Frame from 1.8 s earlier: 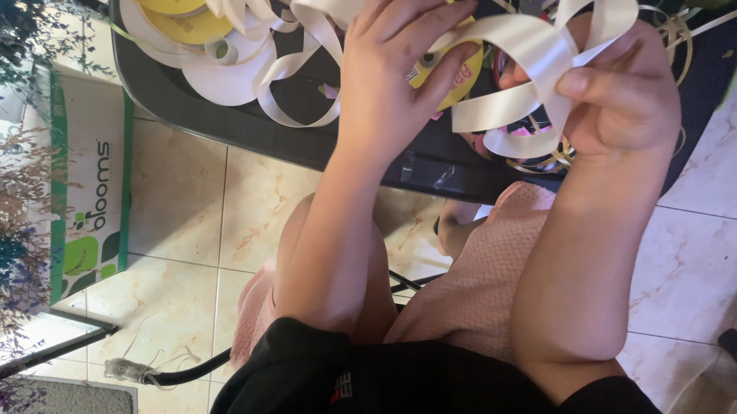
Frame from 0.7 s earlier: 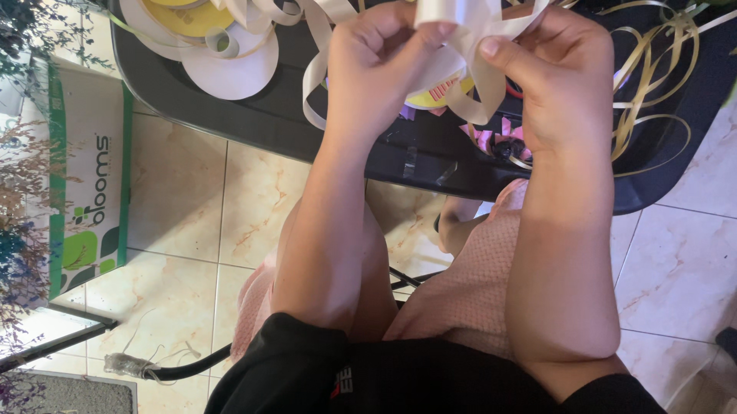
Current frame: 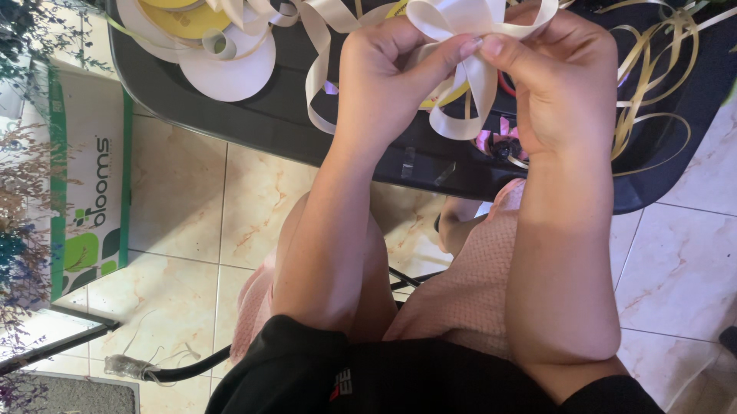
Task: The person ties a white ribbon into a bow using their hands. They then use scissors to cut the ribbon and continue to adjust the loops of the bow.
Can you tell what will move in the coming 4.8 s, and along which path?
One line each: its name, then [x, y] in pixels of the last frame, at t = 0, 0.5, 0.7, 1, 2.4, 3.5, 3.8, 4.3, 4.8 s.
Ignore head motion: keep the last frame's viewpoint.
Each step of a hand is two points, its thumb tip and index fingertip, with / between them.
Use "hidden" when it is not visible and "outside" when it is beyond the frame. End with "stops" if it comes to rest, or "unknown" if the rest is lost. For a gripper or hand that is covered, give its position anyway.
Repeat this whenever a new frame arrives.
white satin ribbon bow: [474, 34] [478, 33] [482, 30] [483, 31] [460, 64] [401, 19] [457, 30] [458, 34] [464, 112]
left hand: [473, 42]/[447, 72] [469, 39]/[439, 80] [477, 41]/[472, 58] [470, 48]/[472, 56] [441, 74]/[443, 64] [404, 19]/[397, 13] [450, 37]/[444, 28] [461, 41]/[444, 64] [448, 110]/[448, 100]
right hand: [481, 45]/[496, 29] [482, 44]/[509, 30] [488, 31]/outside [491, 30]/outside [469, 62]/[509, 23] [494, 33]/[515, 24] [469, 26]/[524, 14] [473, 23]/[529, 7] [552, 10]/[536, 19]

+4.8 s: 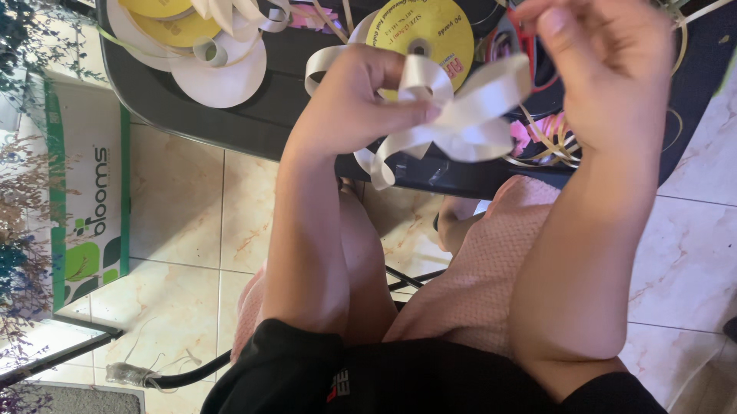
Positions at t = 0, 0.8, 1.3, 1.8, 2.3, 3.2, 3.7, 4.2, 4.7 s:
white satin ribbon bow: [451, 113] [445, 103] [444, 106] [449, 128] [500, 65] [643, 99] [644, 87] [639, 79] [639, 83]
yellow Arrow ribbon spool: [419, 46] [419, 46] [419, 46] [419, 46] [419, 46] [419, 55] [398, 66] stops
left hand: [435, 111]/[436, 101] [436, 86]/[387, 105] [437, 99]/[408, 113] [424, 124]/[387, 109] [408, 76]/[428, 16] outside [295, 45]/[383, 39] [302, 10]/outside [307, 67]/[332, 49]
right hand: [533, 10]/[518, 19] [448, 107]/[453, 91] [449, 107]/[455, 95] [454, 136]/[460, 117] [505, 74]/[510, 43] outside [675, 137]/[668, 108] [691, 160]/[683, 138] [707, 112]/[697, 90]

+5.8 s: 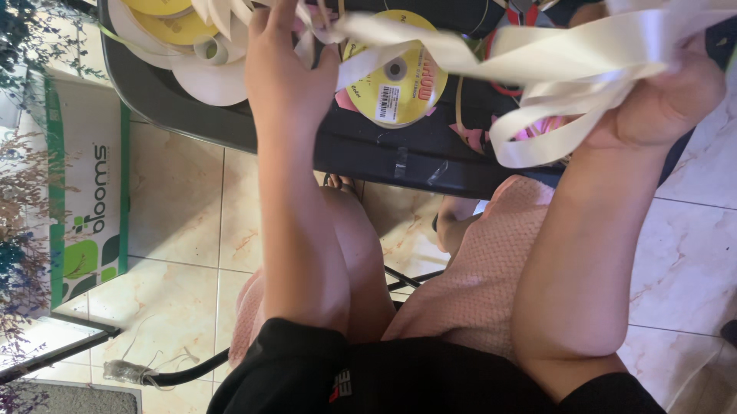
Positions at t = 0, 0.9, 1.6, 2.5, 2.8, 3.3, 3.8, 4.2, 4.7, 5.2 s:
white satin ribbon bow: [605, 67] [527, 68] [464, 45] [466, 34] [459, 33] [457, 32] [456, 32] [456, 32] [469, 36] [469, 52]
left hand: [327, 51]/outside [384, 34]/[405, 3] [404, 26]/[417, 42] [380, 21]/[393, 45] [474, 69]/[460, 46] [465, 40]/[377, 92] [458, 38]/[452, 59] [457, 37]/[452, 30] [469, 51]/[456, 40] [435, 43]/[434, 65]
right hand: [660, 59]/[664, 29] [557, 67]/[528, 28] [470, 51]/[489, 30] [485, 41]/[504, 19] [468, 46]/[480, 32] [473, 47]/[506, 42] [464, 48]/[492, 48] [463, 49]/[491, 47] [484, 40]/outside [475, 68]/outside

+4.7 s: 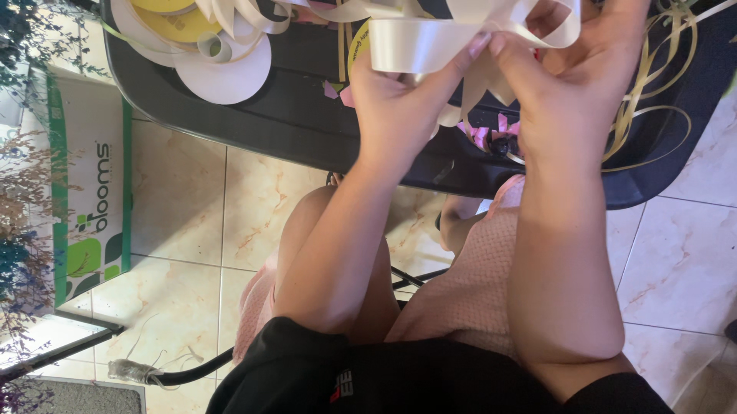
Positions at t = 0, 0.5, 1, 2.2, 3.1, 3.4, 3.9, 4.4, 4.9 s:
white satin ribbon bow: [479, 30] [478, 46] [475, 57] [283, 47] [422, 104] [390, 68] [378, 44] [340, 24] [460, 25]
left hand: [479, 45]/[465, 34] [444, 37]/[442, 60] [472, 70]/[457, 76] [277, 42]/[260, 31] [403, 101]/[396, 88] [370, 78]/[369, 56] [361, 45]/[357, 39] [332, 20]/[319, 24] [458, 26]/[451, 35]
right hand: [494, 34]/outside [483, 63]/outside [469, 69]/outside unknown

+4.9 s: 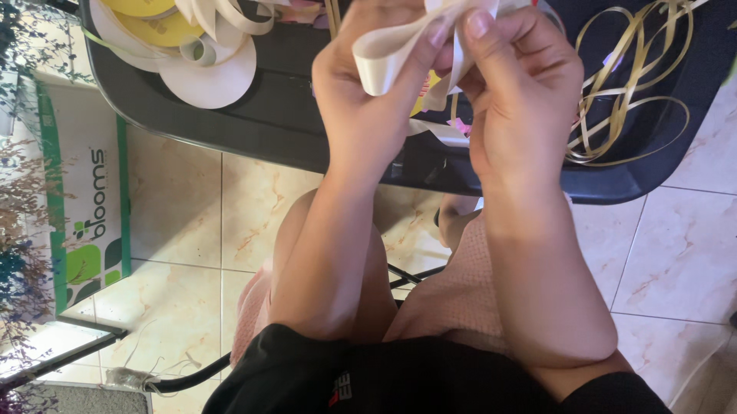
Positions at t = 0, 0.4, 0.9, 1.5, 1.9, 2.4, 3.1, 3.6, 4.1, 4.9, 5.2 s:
white satin ribbon bow: [440, 25] [444, 28] [470, 56] [472, 59] [463, 50] [467, 58] [471, 94] [510, 66] [535, 58] [629, 59] [589, 54]
left hand: [436, 26]/[431, 36] [449, 36]/[442, 29] [439, 65]/[444, 63] [448, 56]/[448, 73] [441, 44]/[421, 79] [460, 71]/[436, 82] [431, 99]/[427, 96] [404, 42]/[403, 16] [355, 51]/[385, 47] [259, 6]/[245, 2] [451, 57]/outside
right hand: [475, 16]/[478, 48] [475, 18]/[471, 63] [519, 63]/outside [462, 67]/[537, 7] [462, 48]/outside [464, 58]/outside [483, 106]/[478, 91] [533, 69]/[527, 50] [563, 54]/[557, 40] [697, 26]/outside [639, 44]/[589, 3]

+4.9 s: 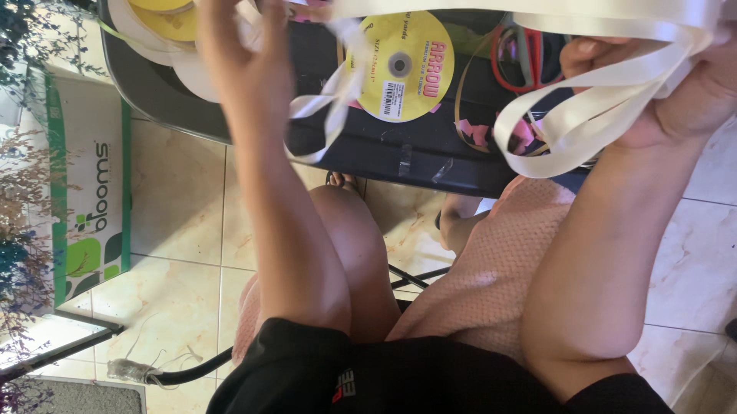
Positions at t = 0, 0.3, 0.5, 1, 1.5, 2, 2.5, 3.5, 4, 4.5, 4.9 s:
white satin ribbon bow: [639, 63] [599, 58] [598, 63] [565, 75] [503, 43] [477, 40] stops
left hand: [278, 2]/outside [463, 57]/outside [451, 58]/[477, 14] [402, 40]/[413, 27] [401, 15]/[409, 60] [421, 51]/[433, 72] [429, 42]/[439, 66] [388, 57]/[401, 42] [479, 43]/[448, 34] [477, 42]/[457, 29] [471, 83]/[455, 67]
right hand: [705, 33]/outside [648, 50]/[600, 9] [643, 54]/outside [602, 73]/[567, 31] [526, 42]/[541, 40] [491, 46]/[501, 26] [489, 47]/[497, 30] [501, 44]/[504, 19] [493, 44]/[498, 17] [493, 44]/[496, 27] [506, 47]/outside

